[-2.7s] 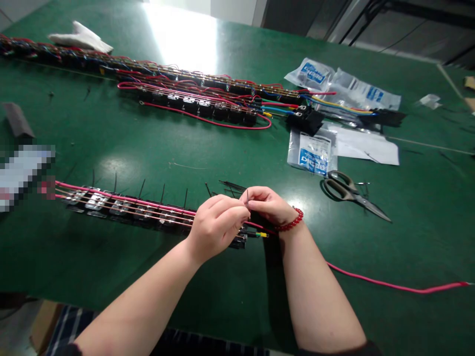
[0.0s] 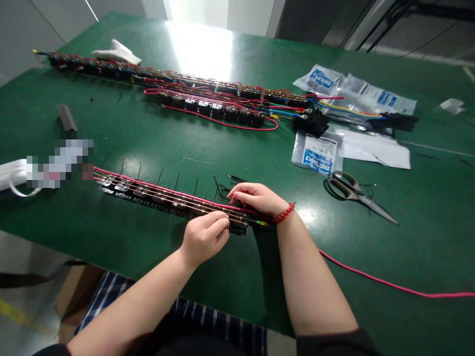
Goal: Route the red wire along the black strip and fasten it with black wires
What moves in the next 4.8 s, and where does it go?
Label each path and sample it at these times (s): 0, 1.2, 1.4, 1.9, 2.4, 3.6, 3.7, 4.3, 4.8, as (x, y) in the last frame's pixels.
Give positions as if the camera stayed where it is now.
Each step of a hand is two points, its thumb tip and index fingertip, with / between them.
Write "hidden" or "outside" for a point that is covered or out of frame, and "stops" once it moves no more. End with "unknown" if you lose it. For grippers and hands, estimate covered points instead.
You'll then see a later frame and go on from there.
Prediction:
short black tie wire: (229, 218) (230, 210) (231, 208) (233, 203) stops
left hand: (224, 225)/(232, 226) (225, 225)/(233, 224) (227, 225)/(235, 224) (228, 209)/(230, 210) (232, 206)/(235, 205) stops
right hand: (232, 194)/(229, 199) (232, 204)/(233, 206) (231, 202)/(233, 203) (234, 197)/(236, 197) (237, 194)/(238, 194) (235, 202)/(235, 201) (236, 200)/(236, 199) (236, 204)/(236, 202) (235, 204)/(235, 203)

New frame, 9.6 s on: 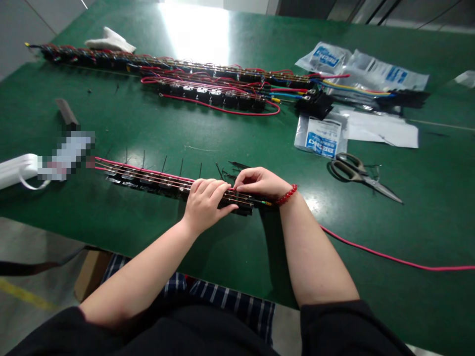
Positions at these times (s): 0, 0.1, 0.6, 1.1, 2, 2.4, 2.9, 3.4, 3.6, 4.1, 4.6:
right hand: (238, 190)/(237, 189) (238, 190)/(238, 189) (243, 184)/(243, 185) (245, 204)/(249, 192) (245, 188)/(248, 200) (228, 185)/(244, 193) (232, 188)/(240, 191) (235, 182)/(240, 183) (235, 180)/(242, 181) (235, 175)/(242, 176) (232, 182)/(239, 180)

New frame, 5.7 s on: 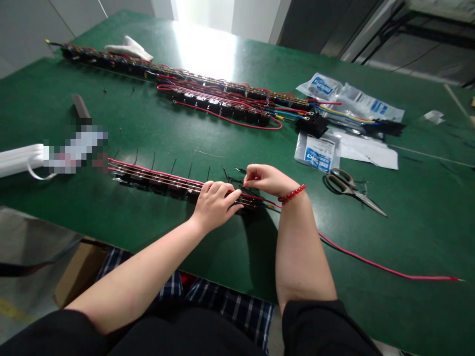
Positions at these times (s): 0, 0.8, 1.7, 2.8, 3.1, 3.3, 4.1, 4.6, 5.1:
long red wire: (254, 197) (255, 198) (249, 195) (245, 190) (248, 189) (243, 189) (240, 190) (243, 190) (245, 192)
black strip with copper rails: (186, 190) (189, 190) (183, 190) (179, 186) (181, 184) (176, 182) stops
right hand: (244, 185)/(248, 184) (257, 198)/(252, 197) (244, 210)/(242, 190) (239, 207)/(242, 188) (240, 205)/(242, 188) (239, 206)/(242, 187) (241, 201)/(241, 187) (243, 202)/(241, 189) (244, 202)/(243, 191)

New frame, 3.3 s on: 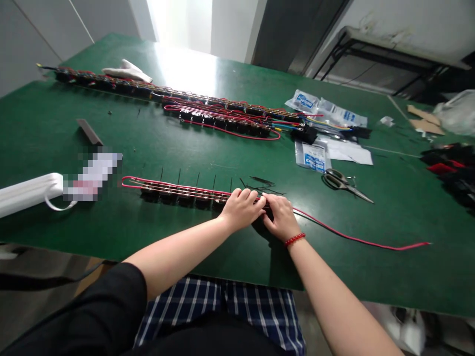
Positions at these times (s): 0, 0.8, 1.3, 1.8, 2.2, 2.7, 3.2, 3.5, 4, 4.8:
long red wire: (266, 198) (263, 199) (266, 198) (268, 200) (268, 200) (270, 201) (272, 203) (275, 201) (288, 211) (295, 212)
left hand: (264, 211)/(265, 198) (262, 209)/(260, 200) (262, 209)/(262, 198) (265, 209)/(263, 200) (264, 209)/(263, 200) (266, 209)/(267, 202) (269, 209)/(271, 200) stops
right hand: (263, 213)/(263, 196) (265, 209)/(262, 196) (266, 209)/(262, 198) (267, 209)/(265, 199) (267, 209)/(265, 200) (267, 209)/(266, 201) (268, 212)/(268, 201) (272, 213)/(274, 200) (299, 218)/(294, 217) (317, 255)/(310, 255)

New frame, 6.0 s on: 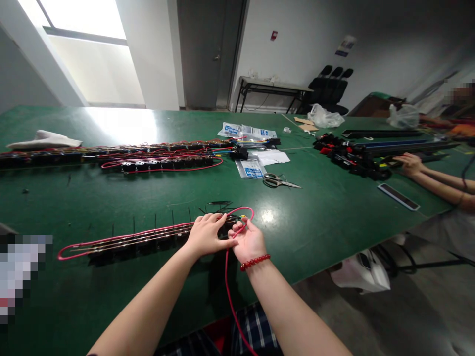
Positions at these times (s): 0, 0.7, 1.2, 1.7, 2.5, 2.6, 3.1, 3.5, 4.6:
long red wire: (252, 211) (248, 212) (244, 218) (242, 221) (240, 219) (240, 220) (238, 222) (240, 224) (244, 225)
black strip with copper rails: (163, 239) (165, 240) (169, 238) (174, 234) (179, 233) (179, 233) (177, 232) (176, 232) (171, 232)
left hand: (235, 241)/(229, 214) (223, 237)/(228, 214) (220, 235)/(228, 214) (200, 265)/(199, 242) (177, 232)/(171, 238) (175, 231)/(172, 231) (164, 239)/(168, 229) (172, 233)/(164, 225) (223, 230)/(217, 221)
right hand: (246, 217)/(245, 218) (245, 220)/(247, 204) (229, 233)/(239, 207) (228, 229)/(237, 209) (226, 230)/(236, 209) (225, 231)/(235, 208) (225, 232)/(232, 209) (226, 232)/(234, 214) (228, 232)/(236, 221)

